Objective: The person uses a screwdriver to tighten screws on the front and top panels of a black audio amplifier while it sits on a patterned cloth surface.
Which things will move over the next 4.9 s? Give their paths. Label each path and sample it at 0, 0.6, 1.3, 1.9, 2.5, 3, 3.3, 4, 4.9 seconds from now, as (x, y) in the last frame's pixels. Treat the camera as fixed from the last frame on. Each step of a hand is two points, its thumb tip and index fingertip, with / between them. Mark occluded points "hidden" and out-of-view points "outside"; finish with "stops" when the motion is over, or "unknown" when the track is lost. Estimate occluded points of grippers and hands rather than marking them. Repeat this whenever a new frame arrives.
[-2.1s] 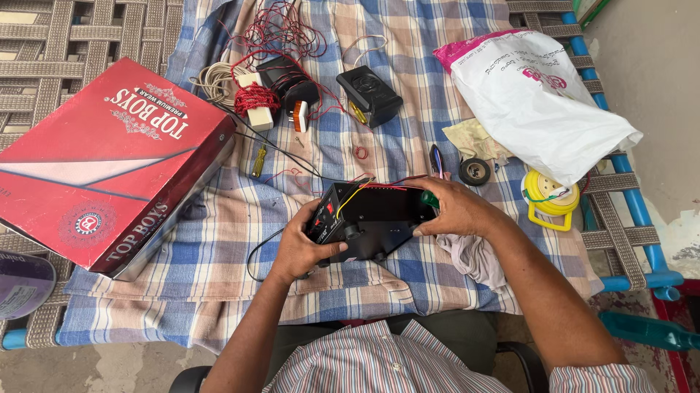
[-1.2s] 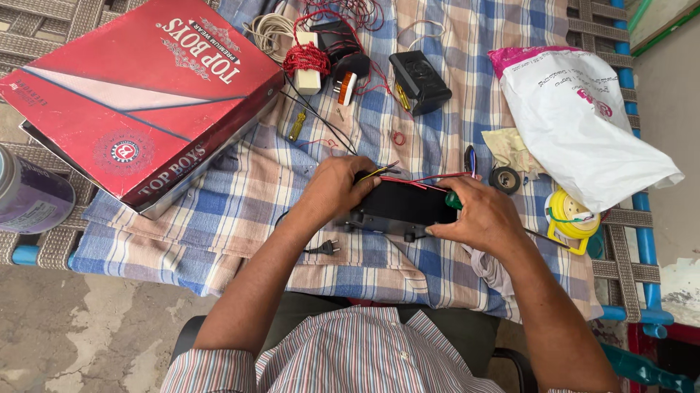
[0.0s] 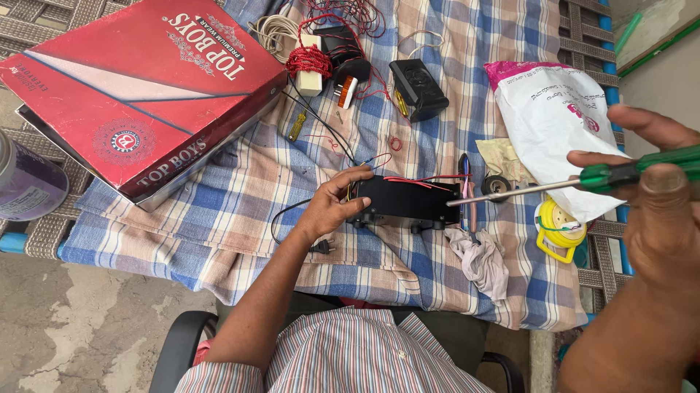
black audio amplifier: (405, 203) (405, 205) (406, 205) (395, 205) (394, 204) (388, 206) (390, 205) (392, 205) (386, 204)
green-handled screwdriver: (588, 180) (437, 150) (428, 147) (383, 149) (374, 147) (365, 151) (371, 148) (372, 149) (369, 157)
right hand: (624, 161)/(639, 136) (447, 134)/(485, 114) (437, 128)/(473, 105) (377, 143)/(394, 90) (365, 138)/(379, 96) (365, 141)/(370, 106) (366, 133)/(370, 105) (374, 132)/(378, 103) (374, 148)/(380, 107)

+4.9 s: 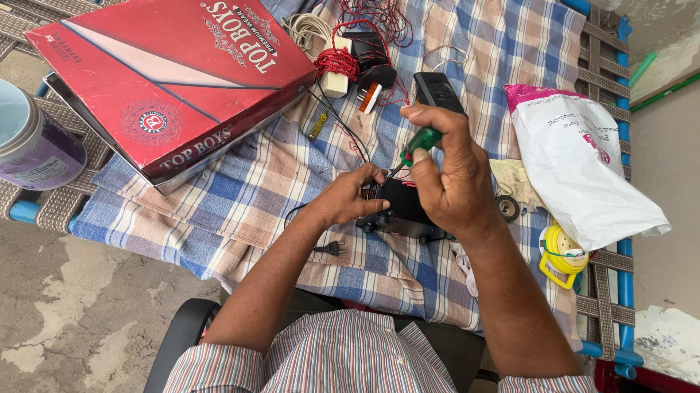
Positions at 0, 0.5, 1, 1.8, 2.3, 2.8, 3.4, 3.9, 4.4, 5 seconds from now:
black audio amplifier: (402, 207) (401, 209) (396, 218) (421, 210) (429, 206) (420, 207) (420, 207) (414, 211) (412, 210) (417, 207)
green-handled screwdriver: (409, 156) (416, 173) (395, 186) (529, 217) (619, 226) (487, 202) (469, 189) (427, 189) (419, 182) (426, 182)
left hand: (388, 207)/(382, 182) (388, 206)/(381, 178) (388, 208)/(380, 176) (382, 210)/(386, 196) (386, 204)/(392, 186) (387, 219)/(396, 198) (388, 217)/(396, 204) (386, 216)/(393, 205) stops
right hand: (414, 148)/(428, 109) (396, 175)/(407, 171) (380, 187)/(392, 188) (517, 213)/(521, 217) (624, 214)/(653, 181) (504, 191)/(563, 178) (476, 178)/(529, 159) (412, 185)/(445, 156) (403, 185)/(428, 151) (427, 161)/(446, 138)

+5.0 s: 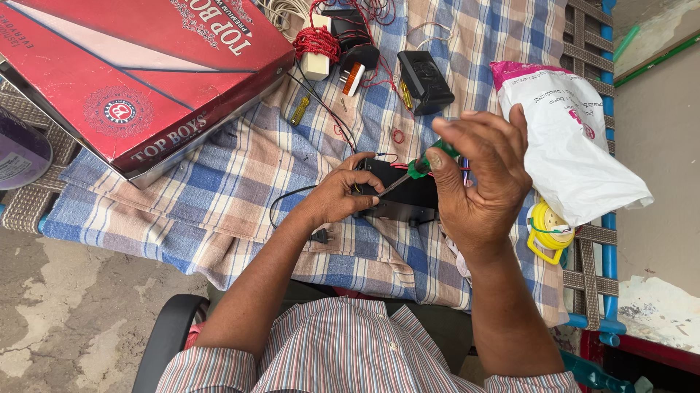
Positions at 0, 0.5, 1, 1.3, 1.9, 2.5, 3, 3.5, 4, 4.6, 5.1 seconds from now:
right hand: (417, 148)/(435, 123) (411, 148)/(428, 136) (400, 162)/(423, 139) (407, 161)/(424, 139) (397, 163)/(415, 137) (406, 166)/(426, 146) (415, 172)/(431, 145) (421, 169)/(430, 144) (421, 173)/(441, 139) (426, 167)/(451, 140) (436, 167)/(458, 143)

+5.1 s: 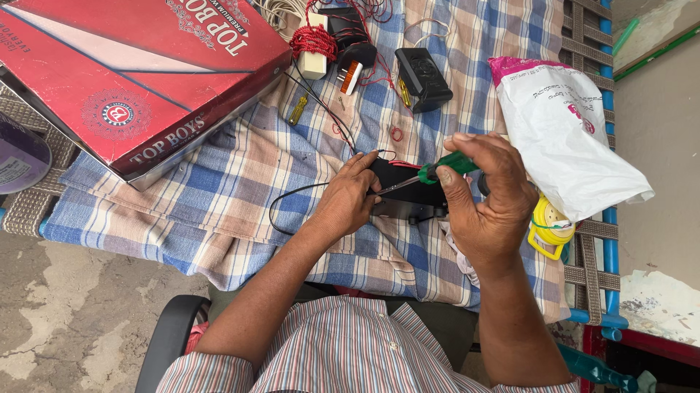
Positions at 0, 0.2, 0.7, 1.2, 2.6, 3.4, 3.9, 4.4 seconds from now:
green-handled screwdriver: (427, 175) (422, 178) (431, 174) (428, 175) (405, 206) (403, 202) (530, 196) (524, 191)
left hand: (379, 203)/(374, 194) (378, 203)/(373, 194) (379, 202)/(374, 195) (379, 202)/(375, 195) (383, 192)/(372, 190) (380, 184)/(377, 193) (394, 198)/(372, 195) (388, 201)/(393, 191)
right hand: (436, 164)/(458, 139) (420, 178)/(450, 148) (461, 174)/(469, 148) (446, 168)/(464, 146) (392, 204)/(396, 189) (385, 196)/(392, 192) (515, 191)/(518, 191) (513, 186)/(515, 187)

